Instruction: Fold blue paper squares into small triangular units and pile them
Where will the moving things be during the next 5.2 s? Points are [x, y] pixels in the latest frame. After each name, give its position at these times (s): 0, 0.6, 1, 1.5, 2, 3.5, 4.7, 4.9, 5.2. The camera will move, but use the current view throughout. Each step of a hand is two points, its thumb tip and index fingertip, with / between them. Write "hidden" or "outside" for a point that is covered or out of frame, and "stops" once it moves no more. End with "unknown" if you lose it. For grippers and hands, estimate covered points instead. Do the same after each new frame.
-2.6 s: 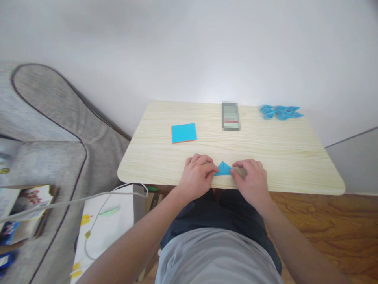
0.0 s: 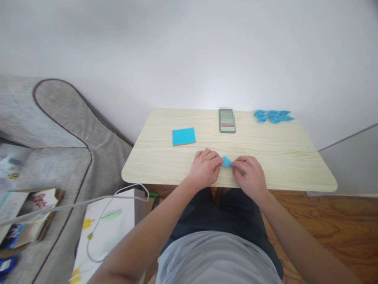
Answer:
right hand: [236, 167]/[231, 165] [231, 170]/[230, 167] [226, 168]/[225, 167] [229, 167]/[231, 167] [233, 168]/[234, 169] stops

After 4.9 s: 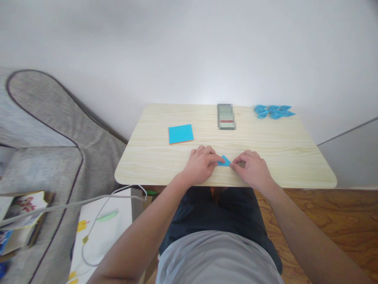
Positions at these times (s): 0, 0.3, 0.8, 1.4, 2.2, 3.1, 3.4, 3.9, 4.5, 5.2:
left hand: [216, 162]/[224, 162] [217, 162]/[228, 165] [212, 163]/[225, 166] [215, 163]/[222, 165] [214, 163]/[222, 165] [214, 163]/[222, 166] [212, 165]/[220, 168] [219, 167]/[226, 156] [219, 165]/[223, 161] [218, 164]/[222, 159]

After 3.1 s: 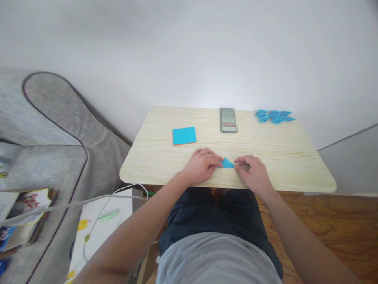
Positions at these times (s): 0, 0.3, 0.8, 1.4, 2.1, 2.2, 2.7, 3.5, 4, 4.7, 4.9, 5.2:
folded blue paper piece: [227, 163] [227, 164] [226, 164] [227, 163] [225, 162] [226, 162] [225, 162] [223, 149] [226, 155] stops
left hand: [217, 165]/[224, 168] [214, 166]/[222, 170] [222, 169]/[228, 157] [221, 166]/[225, 162] [220, 166]/[225, 161] [220, 165]/[224, 161] [223, 166]/[225, 160] [222, 153]/[222, 158] [223, 154]/[224, 153] stops
right hand: [238, 166]/[235, 163] [240, 166]/[237, 164] [240, 166]/[234, 166] [233, 168]/[234, 166] [232, 168]/[233, 166] [233, 169]/[233, 165] [233, 166]/[232, 165] [233, 153]/[231, 153] [230, 157]/[229, 158] [230, 159]/[227, 161] stops

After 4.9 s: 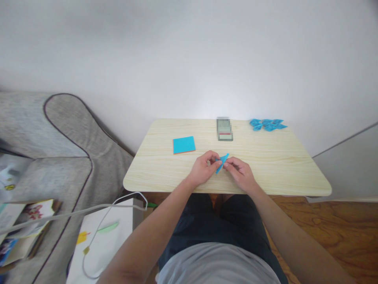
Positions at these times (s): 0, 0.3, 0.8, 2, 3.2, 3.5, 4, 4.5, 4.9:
left hand: [221, 162]/[220, 161] [221, 162]/[220, 161] [219, 161]/[220, 160] [219, 158]/[218, 160] [221, 160]/[219, 161] [221, 160]/[219, 161] [221, 161]/[224, 161] [223, 163]/[225, 156] [223, 161]/[226, 155]

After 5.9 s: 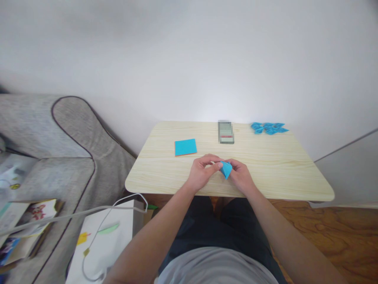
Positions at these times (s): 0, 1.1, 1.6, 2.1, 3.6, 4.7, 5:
folded blue paper piece: [226, 169] [224, 171] [226, 170] [229, 164] [233, 165] [231, 173] [230, 173]
left hand: [223, 165]/[223, 162] [225, 164]/[225, 167] [226, 162]/[226, 164] [228, 165]/[225, 159] [230, 172]/[232, 170] [231, 170]/[230, 171] [231, 169]/[228, 172]
right hand: [222, 166]/[221, 165] [226, 167]/[227, 166] [228, 167]/[231, 167] [231, 161]/[232, 165] [233, 172]/[235, 163] [234, 169]/[235, 171] [234, 169]/[234, 170]

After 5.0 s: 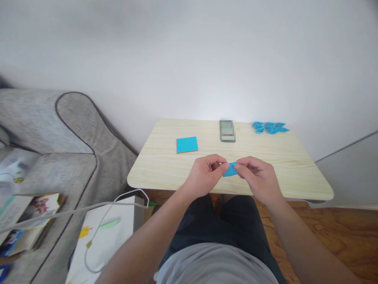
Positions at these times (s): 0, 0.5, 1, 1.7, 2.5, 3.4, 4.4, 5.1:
folded blue paper piece: [231, 170] [230, 171] [229, 165] [230, 164] [228, 162] [228, 163] [230, 160] [227, 164]
left hand: [232, 165]/[229, 169] [232, 166]/[228, 170] [229, 161]/[226, 164] [228, 162]/[226, 165] [224, 160]/[222, 160] [226, 159]/[223, 163] [225, 161]/[222, 167] [222, 166]/[223, 164]
right hand: [235, 165]/[235, 166] [234, 167]/[235, 170] [232, 169]/[232, 170] [233, 168]/[235, 169] [234, 170]/[237, 166] [235, 166]/[233, 169] [229, 170]/[227, 172] [234, 167]/[231, 166]

